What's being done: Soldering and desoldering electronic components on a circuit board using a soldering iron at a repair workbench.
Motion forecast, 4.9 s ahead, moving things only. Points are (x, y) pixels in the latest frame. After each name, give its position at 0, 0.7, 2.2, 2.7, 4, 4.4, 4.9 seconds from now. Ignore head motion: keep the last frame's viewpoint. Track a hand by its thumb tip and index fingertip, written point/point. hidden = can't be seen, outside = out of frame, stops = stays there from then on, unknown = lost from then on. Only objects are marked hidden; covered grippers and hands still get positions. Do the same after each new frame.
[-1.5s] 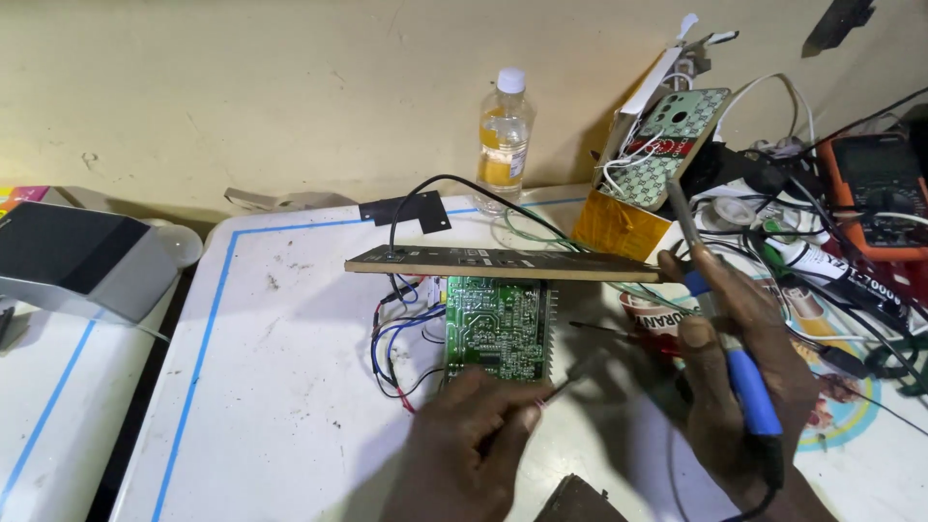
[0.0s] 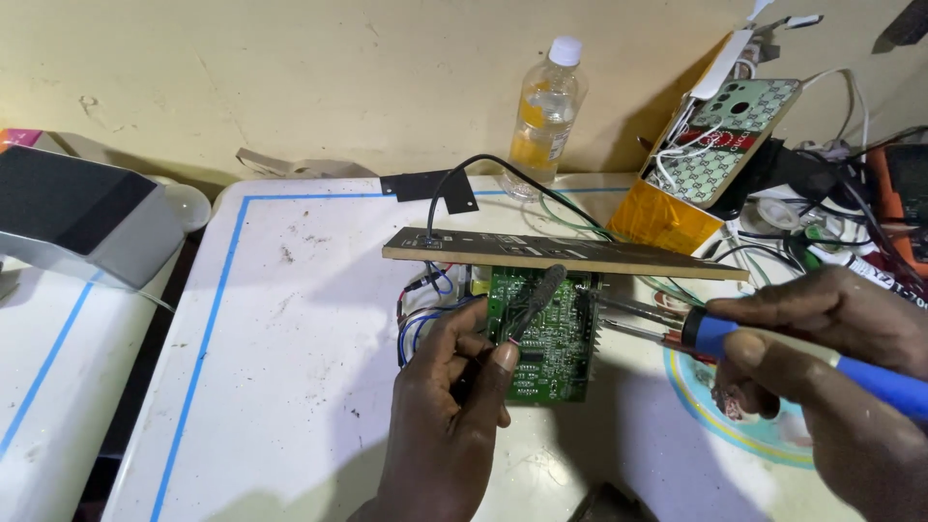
blue soldering iron: (768, 352) (782, 319) (774, 356) (806, 343) (800, 406) (764, 401) (755, 399)
black and pink toothbrush: (510, 338) (508, 339) (501, 347) (541, 355) (529, 358) (506, 347) (511, 352)
left hand: (508, 350)/(488, 302) (505, 355)/(483, 299) (493, 360)/(497, 343) (538, 390)/(545, 393) (524, 375)/(531, 360) (501, 359)/(502, 349) (507, 366)/(505, 338)
right hand: (737, 334)/(721, 304) (742, 335)/(731, 289) (727, 348)/(736, 338) (779, 344)/(763, 315) (777, 404)/(769, 345) (729, 391)/(735, 346) (723, 383)/(729, 339)

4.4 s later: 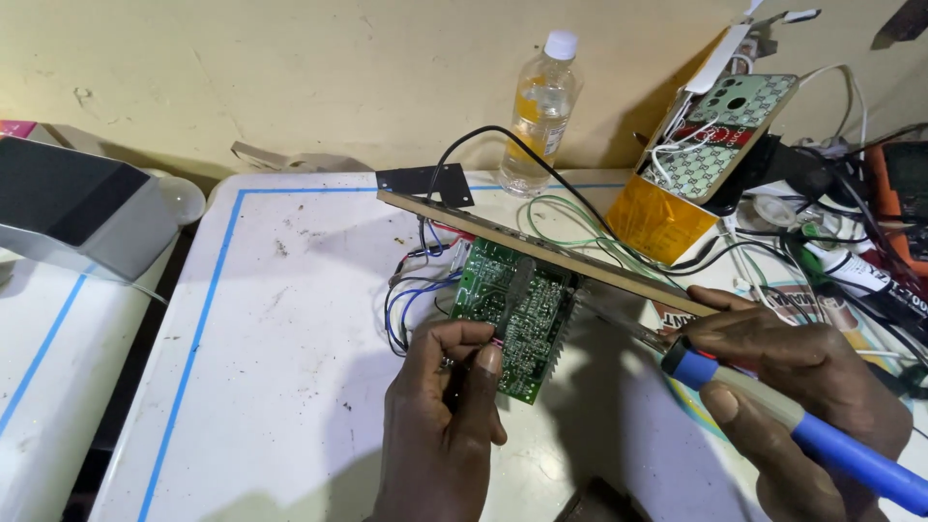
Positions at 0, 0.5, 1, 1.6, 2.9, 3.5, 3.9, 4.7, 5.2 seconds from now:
blue soldering iron: (754, 394) (745, 392) (748, 387) (744, 385) (742, 384) (800, 345) (800, 349) (806, 347) outside
black and pink toothbrush: (497, 339) (503, 344) (504, 344) (502, 342) (495, 321) (569, 398) (526, 346) (607, 471) (600, 473)
green circuit board with attached wooden panel: (519, 297) (520, 297) (519, 297) (519, 294) (517, 287) (512, 289) (517, 286) (516, 291) (489, 290)
left hand: (492, 352)/(494, 341) (498, 358)/(497, 331) (497, 355)/(496, 316) (497, 354)/(495, 310) (499, 346)/(504, 294) (548, 402)/(567, 359) (544, 388)/(566, 343) (598, 474)/(615, 441) (566, 472)/(595, 438)
right hand: (719, 384)/(726, 340) (713, 377)/(720, 333) (712, 384)/(719, 337) (704, 381)/(706, 328) (733, 402)/(712, 327) (822, 359)/(797, 309) (816, 359)/(785, 306) (817, 352)/(803, 306) outside

